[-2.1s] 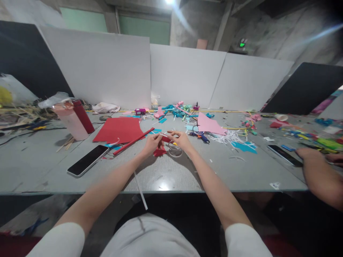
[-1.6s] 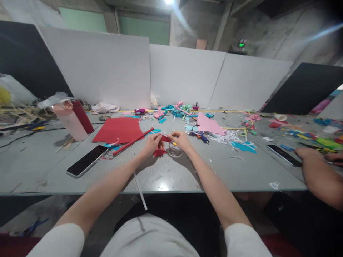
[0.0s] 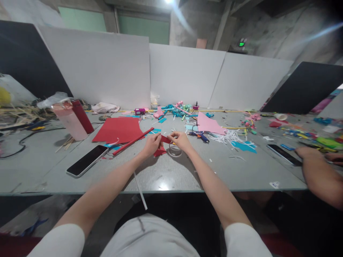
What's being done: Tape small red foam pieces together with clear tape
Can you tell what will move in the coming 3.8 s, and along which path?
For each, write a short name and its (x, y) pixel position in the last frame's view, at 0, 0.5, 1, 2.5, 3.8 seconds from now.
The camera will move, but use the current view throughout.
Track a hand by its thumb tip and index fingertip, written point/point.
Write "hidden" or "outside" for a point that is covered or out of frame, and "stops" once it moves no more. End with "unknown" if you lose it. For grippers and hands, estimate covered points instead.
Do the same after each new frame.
left hand: (163, 134)/(162, 142) (163, 135)/(163, 141) (164, 134)/(162, 142) (159, 130)/(158, 137) (157, 130)/(157, 138)

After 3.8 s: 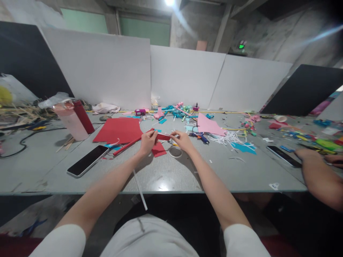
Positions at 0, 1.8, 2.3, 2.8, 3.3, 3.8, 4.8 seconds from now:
small red foam strip: (163, 137) (163, 142) (162, 143) (162, 143) (162, 144) (161, 141) (153, 146)
right hand: (170, 136)/(169, 137) (167, 141)/(165, 141) (168, 141)/(166, 142) (167, 140)/(165, 139) (167, 141)/(165, 141) (166, 140)/(165, 140) (169, 136)/(166, 127)

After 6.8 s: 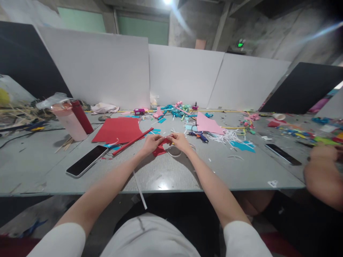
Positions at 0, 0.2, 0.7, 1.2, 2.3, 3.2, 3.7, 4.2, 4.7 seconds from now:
small red foam strip: (165, 141) (165, 140) (165, 141) (166, 143) (164, 139) (162, 141) (160, 140) (157, 135) (160, 133)
left hand: (165, 138)/(165, 141) (165, 137)/(164, 140) (164, 138)/(163, 140) (164, 140)/(164, 142) (161, 135)/(160, 138) (163, 137)/(162, 139) (164, 138)/(162, 139) (165, 137)/(162, 138) (162, 134)/(161, 134)
right hand: (166, 137)/(166, 140) (167, 135)/(167, 140) (167, 137)/(167, 139) (166, 141)/(167, 146) (169, 138)/(168, 139) (164, 143)/(161, 140) (165, 139)/(163, 141) (166, 134)/(168, 132) (167, 132)/(167, 133)

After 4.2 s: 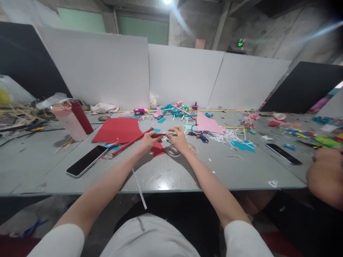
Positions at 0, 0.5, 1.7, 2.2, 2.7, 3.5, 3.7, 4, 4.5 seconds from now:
small red foam strip: (157, 135) (160, 133) (160, 134) (161, 134) (160, 134) (160, 135) (160, 136) (163, 137) (163, 139)
left hand: (165, 137)/(162, 138) (162, 134)/(162, 134) (164, 135)/(162, 130) (164, 135)/(163, 134) (163, 135)/(162, 135) (164, 136)/(162, 137) (164, 136)/(162, 137) (165, 137)/(163, 139) (164, 138)/(163, 142)
right hand: (167, 134)/(168, 132) (167, 132)/(167, 133) (167, 134)/(167, 132) (167, 134)/(167, 133) (166, 135)/(166, 134) (165, 135)/(165, 136) (165, 134)/(165, 136) (164, 138)/(163, 139) (167, 140)/(164, 141)

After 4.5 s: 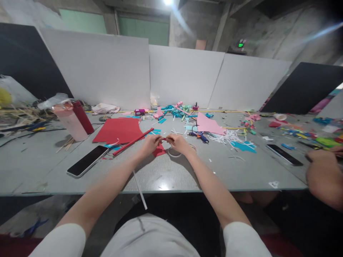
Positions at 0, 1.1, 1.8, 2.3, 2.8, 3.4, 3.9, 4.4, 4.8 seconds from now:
left hand: (164, 139)/(163, 142) (166, 147)/(163, 149) (163, 144)/(163, 147) (163, 142)/(163, 146) (164, 141)/(165, 145) (164, 139)/(163, 145) (164, 133)/(162, 139) (165, 138)/(163, 138) (166, 137)/(164, 140)

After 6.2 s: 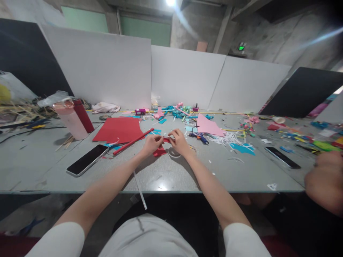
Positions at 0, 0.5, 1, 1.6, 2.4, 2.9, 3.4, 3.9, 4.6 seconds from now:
small red foam strip: (166, 140) (165, 140) (164, 141) (164, 142) (164, 141) (166, 136) (164, 133) (166, 135) (167, 137)
left hand: (165, 137)/(164, 143) (163, 139)/(163, 143) (163, 141)/(162, 144) (163, 142)/(162, 145) (164, 141)/(162, 145) (161, 135)/(160, 140) (159, 132)/(158, 138) (160, 134)/(159, 139) (161, 136)/(161, 140)
right hand: (170, 138)/(168, 137) (165, 139)/(162, 140) (165, 140)/(162, 140) (165, 141)/(163, 141) (166, 139)/(165, 141) (178, 134)/(177, 135) (199, 127)/(196, 131) (171, 137)/(172, 129) (166, 142)/(165, 138)

